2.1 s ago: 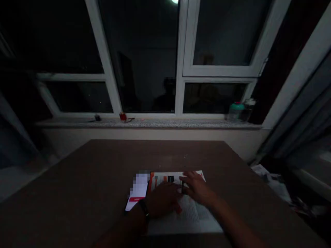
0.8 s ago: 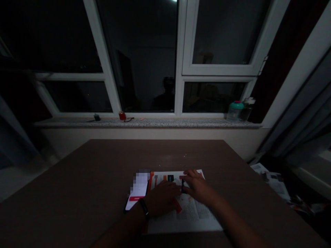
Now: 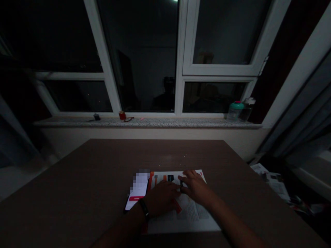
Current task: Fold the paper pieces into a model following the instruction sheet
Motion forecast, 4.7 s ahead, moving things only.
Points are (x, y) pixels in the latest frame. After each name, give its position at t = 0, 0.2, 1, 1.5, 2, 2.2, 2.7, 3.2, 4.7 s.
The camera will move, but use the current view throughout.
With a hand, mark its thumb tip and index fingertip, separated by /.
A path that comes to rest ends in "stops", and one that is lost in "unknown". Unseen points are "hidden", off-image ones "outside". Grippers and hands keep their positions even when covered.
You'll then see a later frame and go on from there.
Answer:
right hand: (183, 188)/(178, 178) (183, 187)/(178, 176) (183, 187)/(178, 179) (182, 188)/(178, 179) (182, 187)/(178, 179) (183, 189)/(178, 179) (185, 195)/(178, 179) (188, 202)/(179, 178) (189, 188)/(184, 190)

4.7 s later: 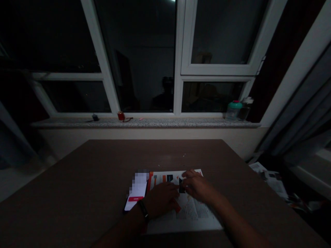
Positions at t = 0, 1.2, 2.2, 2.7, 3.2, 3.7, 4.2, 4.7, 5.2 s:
left hand: (178, 208)/(179, 201) (176, 206)/(182, 199) (175, 206)/(181, 199) (174, 204)/(180, 200) (175, 200)/(180, 201) (174, 199)/(180, 200) (175, 201)/(180, 201) (174, 204)/(180, 201) (175, 206)/(180, 203)
right hand: (189, 188)/(184, 190) (196, 183)/(186, 179) (186, 190)/(185, 190) (186, 202)/(189, 198) (187, 195)/(188, 195) (184, 181)/(183, 185) (185, 178)/(187, 180) (183, 185)/(184, 187) (183, 184)/(183, 187)

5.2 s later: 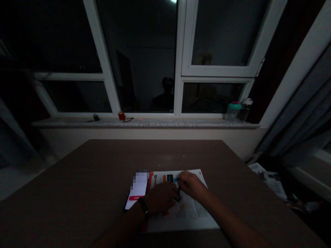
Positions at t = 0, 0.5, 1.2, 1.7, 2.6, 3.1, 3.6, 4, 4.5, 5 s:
left hand: (174, 205)/(180, 202) (174, 206)/(179, 201) (173, 203)/(181, 192) (172, 202)/(180, 195) (177, 208)/(185, 196) (178, 206)/(181, 202) (177, 204)/(180, 203) (177, 203)/(181, 202) (176, 203)/(182, 197) (174, 201)/(179, 192)
right hand: (183, 183)/(183, 186) (184, 177)/(184, 180) (184, 181)/(184, 181) (186, 190)/(186, 189) (186, 190)/(188, 190) (186, 185)/(187, 186) (185, 184)/(185, 187) (186, 178)/(185, 181) (186, 176)/(186, 178) (185, 187)/(186, 187)

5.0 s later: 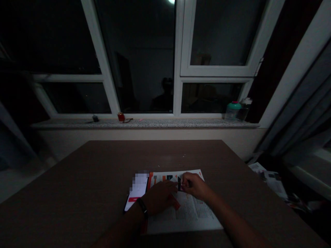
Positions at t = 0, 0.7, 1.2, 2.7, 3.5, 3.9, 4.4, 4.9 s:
folded printed paper with orange stripe: (177, 192) (178, 191) (179, 191) (179, 189) (174, 184) (176, 182) (178, 184) (178, 185)
left hand: (174, 202)/(179, 193) (177, 209)/(183, 195) (177, 204)/(178, 203) (178, 209)/(183, 198) (174, 201)/(179, 194) (174, 197)/(173, 195) (172, 201)/(178, 189) (172, 202)/(176, 188)
right hand: (185, 188)/(186, 187) (186, 195)/(189, 194) (183, 188)/(184, 188) (190, 184)/(188, 183) (185, 194)/(182, 196) (180, 199)/(178, 202) (187, 189)/(182, 186) (188, 190)/(185, 186)

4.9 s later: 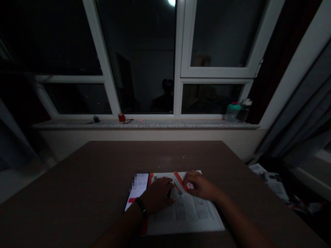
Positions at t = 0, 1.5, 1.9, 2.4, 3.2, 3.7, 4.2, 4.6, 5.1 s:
left hand: (172, 203)/(176, 189) (180, 215)/(186, 197) (177, 208)/(184, 192) (176, 207)/(183, 191) (177, 208)/(180, 199) (177, 209)/(180, 203) (176, 210)/(180, 200) (177, 211)/(180, 202) (177, 212)/(179, 206)
right hand: (188, 191)/(185, 187) (183, 183)/(181, 183) (183, 181)/(182, 180) (184, 188)/(177, 184) (185, 191)/(176, 185) (181, 191)/(176, 186) stops

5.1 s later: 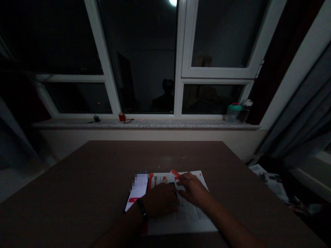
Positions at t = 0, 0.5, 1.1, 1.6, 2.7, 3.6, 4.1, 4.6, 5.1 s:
left hand: (177, 212)/(179, 207) (176, 210)/(178, 201) (176, 209)/(180, 202) (175, 212)/(180, 198) (174, 215)/(179, 200) (173, 213)/(178, 203) (174, 212)/(180, 201) (174, 208)/(177, 207) (175, 208)/(177, 206)
right hand: (181, 192)/(177, 186) (180, 203)/(176, 187) (183, 193)/(176, 186) (182, 193)/(175, 186) (182, 193)/(176, 188) (182, 192)/(177, 185) (184, 186)/(178, 182) (184, 191)/(179, 184) (188, 183)/(180, 182)

